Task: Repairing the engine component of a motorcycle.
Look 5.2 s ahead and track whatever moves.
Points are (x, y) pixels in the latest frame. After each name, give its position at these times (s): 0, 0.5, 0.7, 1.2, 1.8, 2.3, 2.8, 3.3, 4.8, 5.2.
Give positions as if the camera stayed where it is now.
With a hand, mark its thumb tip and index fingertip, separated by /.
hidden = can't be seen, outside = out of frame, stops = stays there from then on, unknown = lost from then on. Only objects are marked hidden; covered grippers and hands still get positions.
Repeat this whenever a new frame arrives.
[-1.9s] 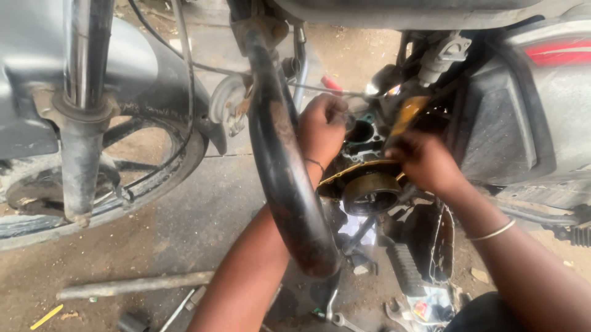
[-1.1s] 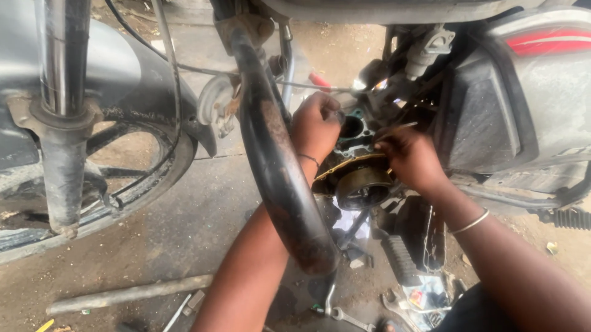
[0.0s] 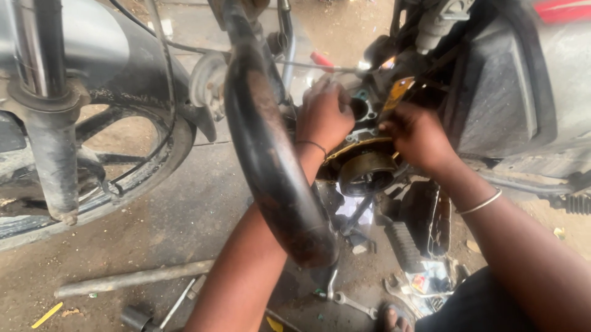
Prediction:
yellow hacksaw blade scraper: (394, 100) (392, 99) (393, 101) (396, 91) (390, 99) (381, 99) (384, 92) (384, 88) (390, 88) (362, 103)
left hand: (344, 109)/(345, 107) (347, 112)/(347, 108) (346, 112)/(346, 107) (347, 112)/(347, 109) (347, 111)/(346, 107) (346, 111)/(345, 107) (345, 111)/(345, 108) (344, 110)/(345, 106) (341, 95)/(336, 104) (338, 75)/(325, 91)
right hand: (385, 128)/(383, 126) (386, 127)/(383, 123) (386, 129)/(383, 124) (385, 126)/(382, 122) (384, 126)/(382, 121) (381, 127)/(378, 121) (380, 127)/(379, 123) (383, 124)/(379, 121) (367, 124)/(367, 116) (358, 142)/(354, 137)

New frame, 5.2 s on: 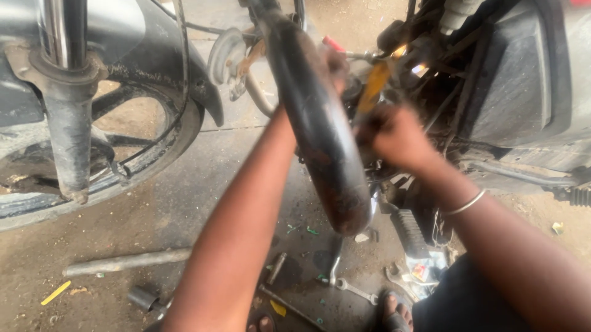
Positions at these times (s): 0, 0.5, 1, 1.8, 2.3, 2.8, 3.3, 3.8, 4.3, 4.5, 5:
yellow hacksaw blade scraper: (371, 92) (376, 99) (392, 129) (403, 158) (409, 148) hidden hidden hidden hidden hidden hidden
dark engine piston: hidden hidden (352, 89) (363, 85) (384, 72) (376, 70) (378, 72) (378, 71) (376, 70) (377, 68) (379, 76)
left hand: (348, 64)/(334, 80) (333, 62)/(335, 59) (342, 93)/(335, 82) (375, 99)/(356, 67) (397, 92)/(379, 75) (396, 83)/(374, 83) (393, 91)/(374, 82) (394, 92)/(375, 84) (397, 89)/(362, 90) (400, 87)/(357, 92) (397, 93)/(368, 95)
right hand: (365, 131)/(361, 127) (368, 135)/(356, 124) (375, 150)/(371, 147) (401, 154)/(396, 120) (389, 198)/(375, 169) (380, 129)/(359, 117) (394, 122)/(382, 107) (409, 126)/(399, 111) (401, 123)/(389, 111) (401, 122)/(390, 111) (399, 121)/(384, 109)

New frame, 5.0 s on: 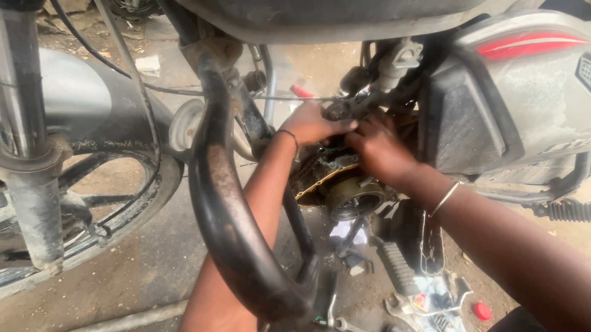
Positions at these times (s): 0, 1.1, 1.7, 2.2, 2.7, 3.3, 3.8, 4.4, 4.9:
yellow hacksaw blade scraper: hidden hidden hidden hidden hidden (372, 138) (388, 196) (380, 140) (383, 135)
dark engine piston: (338, 111) (338, 116) (336, 118) (339, 117) (338, 116) (341, 116) (323, 122) (334, 125) (335, 122)
left hand: (355, 126)/(332, 128) (330, 149)/(326, 116) (331, 147)/(329, 117) (333, 137)/(330, 119) (332, 137)/(328, 113) (322, 128)/(327, 114) (319, 139)/(313, 138) (320, 137)/(322, 133) (316, 146)/(324, 144)
right hand: (364, 149)/(348, 140) (372, 161)/(348, 144) (368, 158)/(346, 144) (359, 156)/(339, 150) (358, 163)/(337, 150) (335, 164)/(320, 152) (362, 208)/(334, 190) (346, 166)/(322, 152) (369, 160)/(346, 142)

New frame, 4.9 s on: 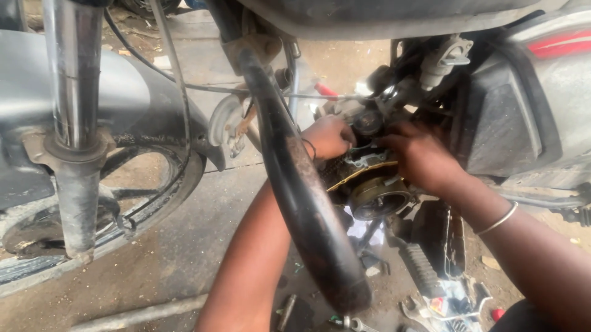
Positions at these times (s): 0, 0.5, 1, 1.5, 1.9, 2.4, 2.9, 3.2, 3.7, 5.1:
yellow hacksaw blade scraper: (420, 136) (423, 131) (426, 126) (433, 121) (417, 132) (429, 127) (432, 132) (432, 144) hidden hidden
dark engine piston: (367, 122) (366, 122) (371, 120) (366, 119) (364, 120) (367, 119) (368, 123) (369, 124) (374, 122) (403, 122)
left hand: (346, 146)/(353, 144) (343, 146)/(352, 143) (342, 142)/(354, 130) (340, 147)/(353, 139) (343, 142)/(350, 134) (339, 151)/(347, 141) (340, 139)/(352, 123) (338, 135)/(345, 121) (345, 169)/(340, 145) (392, 96)/(400, 78)
right hand: (402, 160)/(379, 142) (398, 159)/(371, 146) (382, 159)/(359, 148) (396, 158)/(369, 144) (382, 159)/(359, 150) (386, 159)/(364, 148) (389, 165)/(369, 148) (385, 171)/(367, 152) (404, 158)/(390, 136) (415, 141)/(414, 119)

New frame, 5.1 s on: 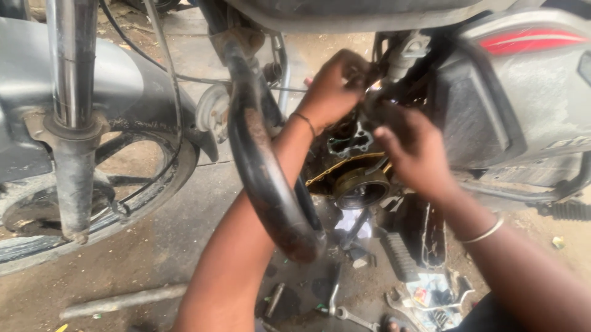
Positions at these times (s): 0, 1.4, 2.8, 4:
dark engine piston: (373, 113) (370, 105) (326, 121) (331, 122)
left hand: (364, 88)/(370, 71) (343, 133)/(336, 134) (408, 87)/(407, 72) (322, 141)/(330, 139)
right hand: (382, 129)/(383, 110) (368, 118)/(370, 103) (367, 188)/(355, 157) (363, 146)/(349, 120)

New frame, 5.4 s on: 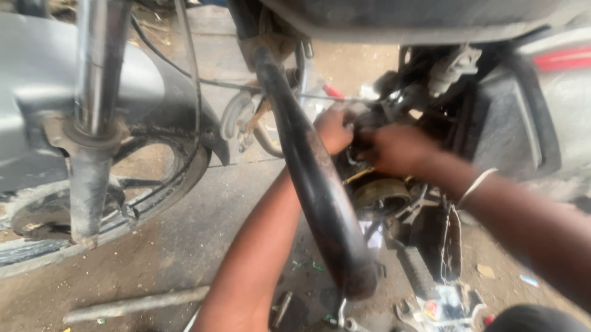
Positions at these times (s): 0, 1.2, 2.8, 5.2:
left hand: (350, 129)/(356, 120) (350, 121)/(339, 108) (344, 123)/(343, 116) (364, 43)/(359, 40)
right hand: (363, 164)/(362, 151) (360, 149)/(359, 142) unknown

